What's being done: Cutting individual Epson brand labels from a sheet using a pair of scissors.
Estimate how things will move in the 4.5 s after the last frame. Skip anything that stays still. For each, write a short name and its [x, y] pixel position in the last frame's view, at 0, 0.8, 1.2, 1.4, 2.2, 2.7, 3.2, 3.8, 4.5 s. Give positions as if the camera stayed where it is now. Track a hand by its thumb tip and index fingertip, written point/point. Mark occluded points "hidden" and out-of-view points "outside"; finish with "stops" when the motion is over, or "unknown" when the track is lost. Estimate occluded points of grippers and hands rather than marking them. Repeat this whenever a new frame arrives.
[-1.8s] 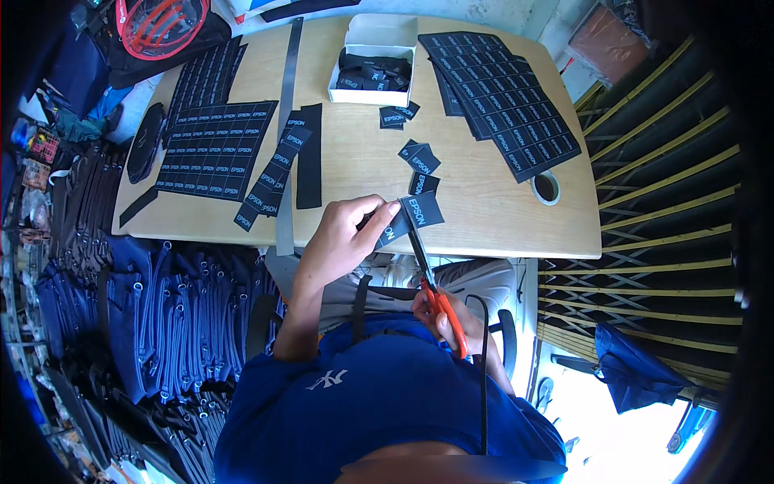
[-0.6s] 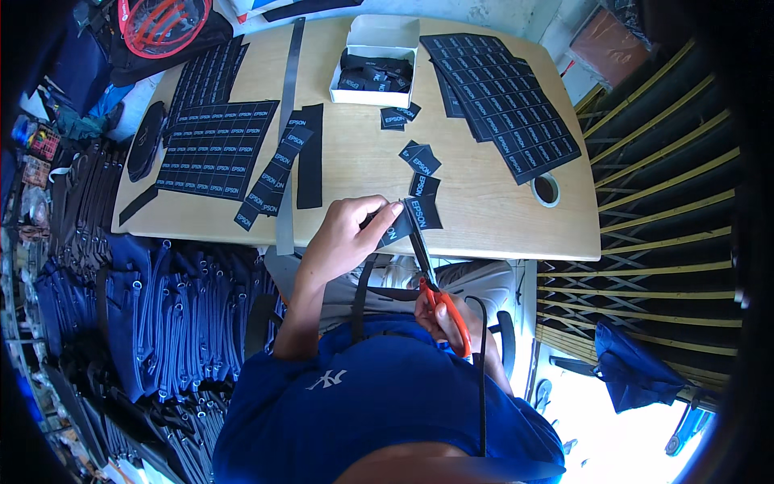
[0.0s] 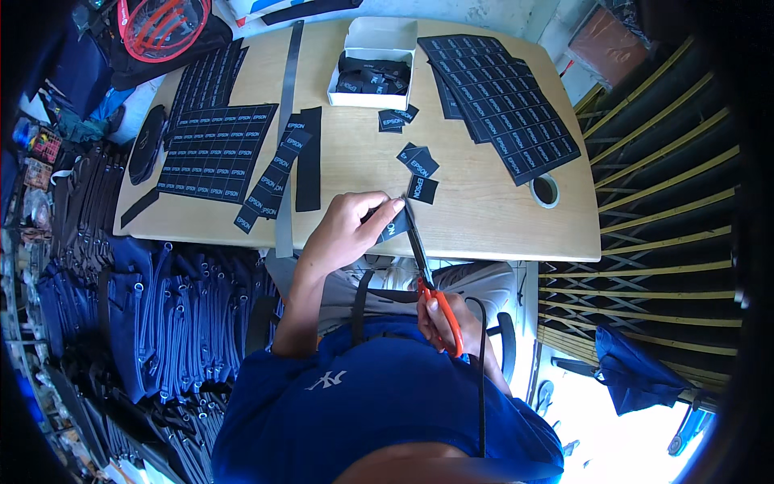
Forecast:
orange-handled scissors: [428, 284] [431, 255] [435, 255] [435, 257] [439, 258] [438, 262] [433, 262] [433, 268] [430, 269]
short black Epson label strip: [389, 225] [377, 186] [386, 192] [391, 193] [388, 189] [386, 178] [392, 182] [396, 187] [374, 205]
left hand: [399, 204]/[383, 224] [382, 174]/[372, 193] [395, 178]/[399, 182] [400, 179]/[403, 183] [399, 177]/[400, 167] [384, 192]/[378, 160] [376, 191]/[386, 177] [375, 194]/[379, 176] [384, 209]/[380, 193]
right hand: [427, 299]/[426, 322] [438, 269]/[425, 296] [442, 279]/[417, 288] [440, 283]/[420, 288] [436, 282]/[422, 289] [421, 285]/[429, 277] [420, 287]/[425, 283] [423, 298]/[426, 291] [417, 309]/[433, 286]

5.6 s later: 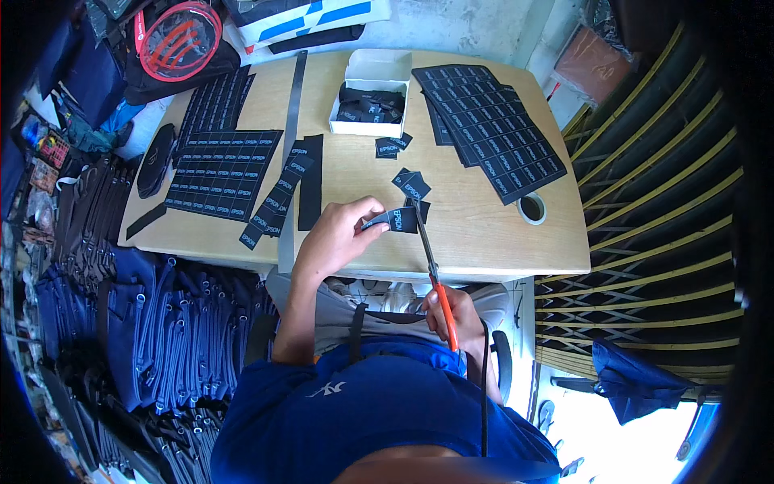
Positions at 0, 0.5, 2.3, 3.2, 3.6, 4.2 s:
orange-handled scissors: [435, 276] [440, 268] [431, 292] [431, 292] [434, 292] [442, 278]
short black Epson label strip: [393, 220] [387, 211] [409, 232] [405, 231] [407, 229] [387, 218]
left hand: [385, 228]/[379, 218] [385, 220]/[382, 218] [402, 240]/[396, 242] [403, 239]/[395, 243] [403, 236]/[394, 239] [396, 224]/[386, 213]
right hand: [425, 295]/[427, 313] [435, 285]/[422, 302] [441, 316]/[418, 317] [440, 309]/[419, 324] [433, 303]/[425, 328] [444, 291]/[431, 314]

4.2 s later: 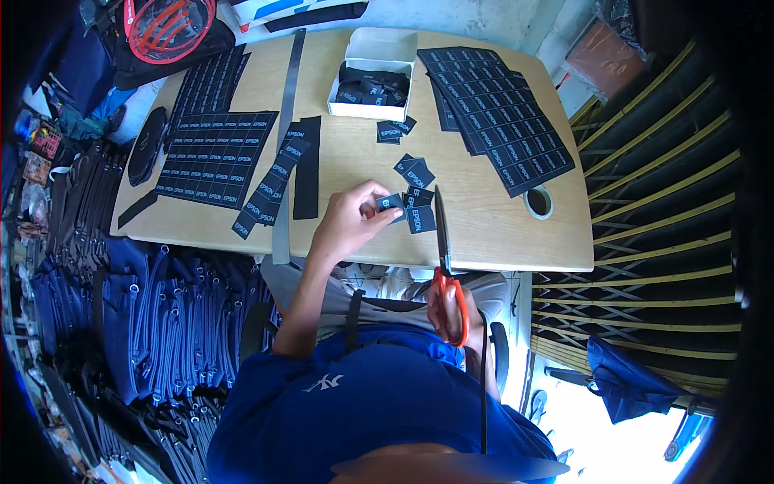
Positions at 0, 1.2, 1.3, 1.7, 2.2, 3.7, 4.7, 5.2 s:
orange-handled scissors: [445, 271] [442, 289] [434, 294] [414, 320] [406, 327] [386, 326] [368, 372] [396, 363]
short black Epson label strip: [389, 206] [382, 180] stops
long black Epson label strip: [270, 188] [269, 190] [270, 190] [264, 188] [317, 257] [350, 351] [372, 347] [370, 350]
left hand: [399, 213]/[388, 200] [274, 219]/[249, 203] [272, 218]/[252, 201] [264, 207]/[257, 197] [305, 278]/[299, 263] [354, 361]/[356, 349] [330, 381]/[339, 366] [366, 363]/[367, 341]
right hand: [447, 285]/[431, 307] [449, 307]/[433, 318] [438, 312]/[426, 320] [419, 335]/[404, 346] [412, 352]/[390, 345] [379, 357]/[372, 329] [365, 383]/[373, 358] [371, 374]/[382, 352]

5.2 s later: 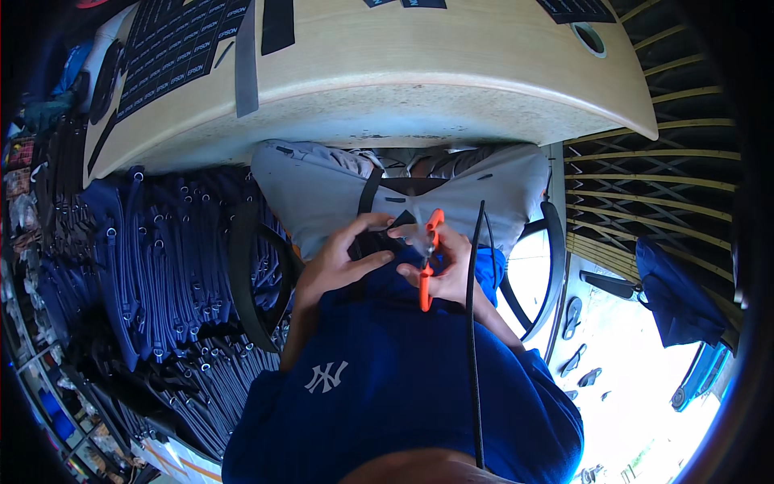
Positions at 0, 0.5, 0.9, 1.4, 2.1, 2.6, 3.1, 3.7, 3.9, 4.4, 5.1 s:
orange-handled scissors: [431, 252] [468, 245] [461, 271] [452, 266] [447, 251] [447, 198] [442, 132] [438, 96] [454, 82] [489, 69] [522, 77]
long black Epson label strip: [393, 234] [377, 192] [396, 190] [408, 209] [400, 186] [386, 118] [373, 43] [366, 26] [375, 37] [403, 109] [425, 103]
left hand: [389, 257]/[387, 226] [369, 203]/[362, 218] [379, 196]/[367, 207] [399, 214]/[384, 225] [390, 194]/[369, 200] [393, 117]/[366, 131] [384, 42]/[353, 58] [383, 21]/[363, 39] [388, 30]/[372, 45] [427, 107]/[419, 104] [423, 81]/[425, 63]
right hand: [399, 272]/[410, 239] [447, 280]/[451, 248] [468, 320]/[450, 287] [468, 314]/[437, 285] [444, 279]/[441, 287] [451, 227]/[436, 245] [448, 149]/[436, 187] [439, 110]/[433, 150] [454, 106]/[428, 136] [436, 97]/[441, 103] [470, 92]/[476, 98]

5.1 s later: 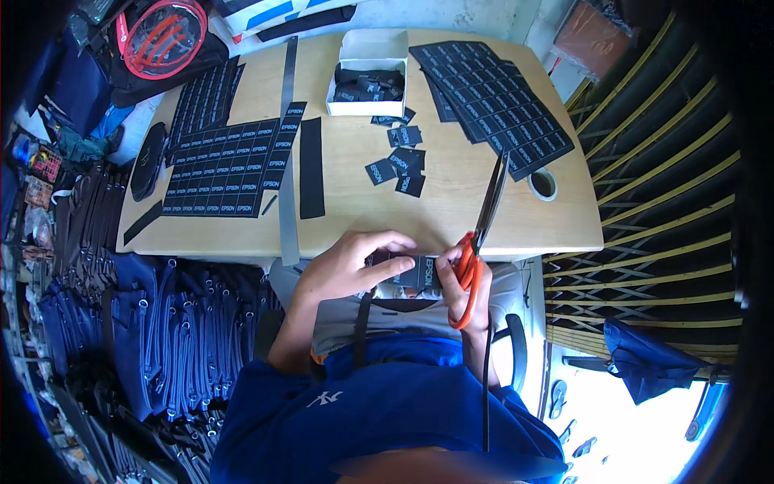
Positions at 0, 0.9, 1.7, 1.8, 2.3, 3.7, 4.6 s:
orange-handled scissors: [475, 244] [432, 283] [424, 285] [426, 284] [427, 286] [427, 281] [472, 258]
long black Epson label strip: [409, 271] [378, 203] [393, 224] [396, 226] [395, 229] [382, 222] [408, 265]
left hand: [407, 260]/[410, 241] [374, 204]/[370, 206] [390, 221]/[387, 222] [394, 225]/[390, 227] [393, 228]/[390, 229] [396, 218]/[392, 221] [417, 266]/[413, 260]
right hand: [439, 260]/[443, 263] [429, 325]/[420, 297] [432, 328]/[412, 304] [433, 327]/[412, 305] [446, 326]/[407, 309] [424, 294]/[428, 320] [428, 277]/[438, 277]

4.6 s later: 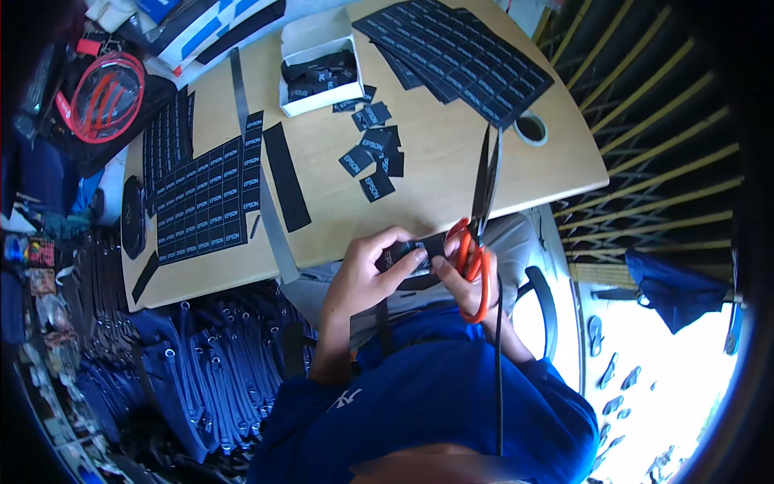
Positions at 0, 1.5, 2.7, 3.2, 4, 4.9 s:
orange-handled scissors: [476, 230] [442, 284] [427, 270] [443, 234] [476, 233] [430, 276]
long black Epson label strip: [411, 254] [404, 228] [383, 207] [404, 244] [422, 242] [403, 205]
left hand: [421, 254]/[415, 248] [401, 231]/[397, 234] [382, 212]/[379, 214] [406, 244]/[404, 246] [410, 252]/[405, 233] [390, 218]/[387, 212]
right hand: [434, 261]/[445, 259] [444, 322]/[428, 304] [422, 286]/[432, 299] [429, 268]/[426, 263] [434, 255]/[438, 257] [430, 305]/[418, 301]

